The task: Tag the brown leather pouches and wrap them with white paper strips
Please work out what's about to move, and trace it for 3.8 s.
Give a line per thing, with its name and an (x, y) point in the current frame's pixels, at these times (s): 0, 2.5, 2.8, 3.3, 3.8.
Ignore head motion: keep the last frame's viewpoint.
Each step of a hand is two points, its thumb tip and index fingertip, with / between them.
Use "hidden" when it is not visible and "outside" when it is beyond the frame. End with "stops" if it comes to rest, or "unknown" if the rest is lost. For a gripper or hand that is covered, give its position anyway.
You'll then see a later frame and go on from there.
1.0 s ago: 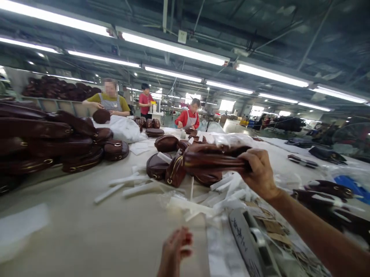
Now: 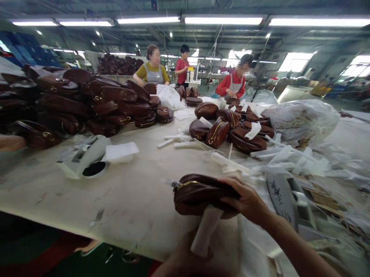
brown leather pouch with gold zipper: (207, 197) (216, 195) (216, 195) (216, 195) (218, 199)
right hand: (223, 196)/(218, 183) (313, 183)/(309, 189) unknown

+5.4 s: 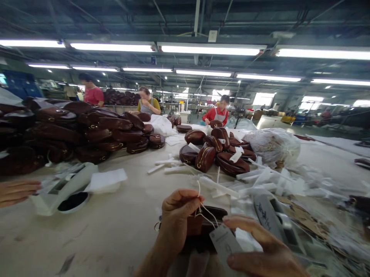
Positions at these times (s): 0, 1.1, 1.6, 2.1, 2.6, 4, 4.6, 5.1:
hang tags on a white string: (224, 243) (213, 249) (209, 266) (213, 254) (211, 257) (215, 261) (210, 269) hidden
left hand: (203, 201)/(196, 196) (195, 186)/(184, 180) (204, 205)/(195, 199) (195, 212)/(186, 205) (197, 223)/(192, 216) (190, 237)/(185, 231) (191, 240)/(185, 232) outside

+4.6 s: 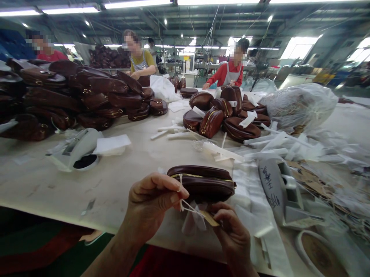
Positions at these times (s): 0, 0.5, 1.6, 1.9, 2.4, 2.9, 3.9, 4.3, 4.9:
hang tags on a white string: (205, 218) hidden (188, 197) (183, 195) (176, 198) (179, 198) hidden hidden hidden
left hand: (183, 196)/(176, 188) (186, 237)/(202, 230) (155, 184)/(156, 186) (154, 189)/(156, 185) (153, 190)/(157, 182) (155, 186)/(160, 188) (131, 186)/(133, 188) (132, 186)/(135, 188) (137, 182)/(139, 192)
right hand: (214, 222)/(215, 222) (194, 239)/(187, 219) (165, 179)/(168, 186) (165, 179)/(167, 183) (161, 180)/(165, 185) (161, 181)/(164, 186) (155, 185)/(156, 188) (153, 184)/(155, 189) (152, 184)/(154, 191)

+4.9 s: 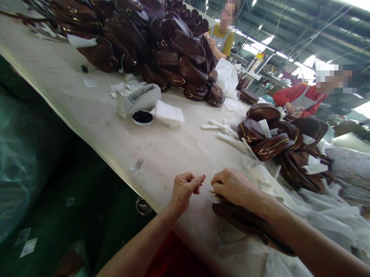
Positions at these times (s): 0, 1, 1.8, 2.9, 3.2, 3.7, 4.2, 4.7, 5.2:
brown leather pouch with gold zipper: (249, 221) (249, 221) (249, 221) (249, 221) (249, 221) (249, 221) (249, 221) (249, 221) (275, 229)
hang tags on a white string: hidden hidden (204, 223) (205, 239) (208, 236) (208, 222) (186, 202) (203, 213) (188, 223)
left hand: (205, 176)/(199, 186) (212, 185)/(208, 186) (212, 190)/(205, 192) (194, 211)/(180, 213) (196, 239)/(187, 240) (198, 271)/(204, 244) (177, 201)/(172, 196) (208, 216)/(208, 206) (198, 225)/(188, 203)
right hand: (217, 187)/(213, 194) (217, 187)/(212, 186) (212, 216)/(217, 195) (200, 244)/(193, 253) (203, 243)/(196, 252) (210, 223)/(192, 236) (209, 251)/(201, 227) outside/(240, 262) (308, 254)/(306, 237)

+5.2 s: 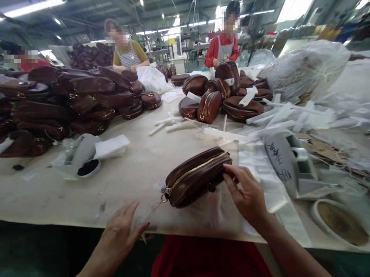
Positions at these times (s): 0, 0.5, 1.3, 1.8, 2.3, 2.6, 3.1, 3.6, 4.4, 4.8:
brown leather pouch with gold zipper: (198, 177) (197, 168) (200, 169) (203, 173) (202, 174) (201, 174) (182, 170) (160, 165) (197, 179) (199, 184)
wide translucent white paper strip: hidden hidden (281, 181) (281, 181) (281, 181) (261, 184) (220, 176) (200, 170) (202, 149) (202, 149)
left hand: (150, 219)/(144, 208) (182, 186)/(177, 164) (197, 171)/(192, 158) (200, 173)/(192, 160) unknown
right hand: (225, 176)/(221, 166) (218, 169)/(220, 150) (214, 164)/(214, 153) (242, 171)/(238, 170) (338, 213)/(339, 207) (237, 170)/(244, 167) (207, 187)/(205, 176) (190, 201)/(194, 180) (221, 152)/(218, 156) (207, 156)/(205, 160)

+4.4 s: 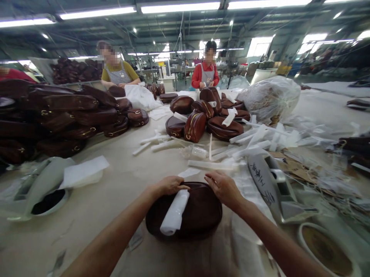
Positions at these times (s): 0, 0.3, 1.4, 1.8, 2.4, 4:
brown leather pouch with gold zipper: (184, 210) (185, 214) (185, 213) (188, 210) (192, 205) (183, 212)
narrow folded white paper strip: (211, 165) (211, 165) (188, 166) hidden hidden hidden
left hand: (190, 189)/(182, 192) (187, 189)/(183, 191) (182, 190)/(179, 192) unknown
right hand: (207, 180)/(204, 184) (193, 182)/(191, 186) (192, 175)/(189, 169) unknown

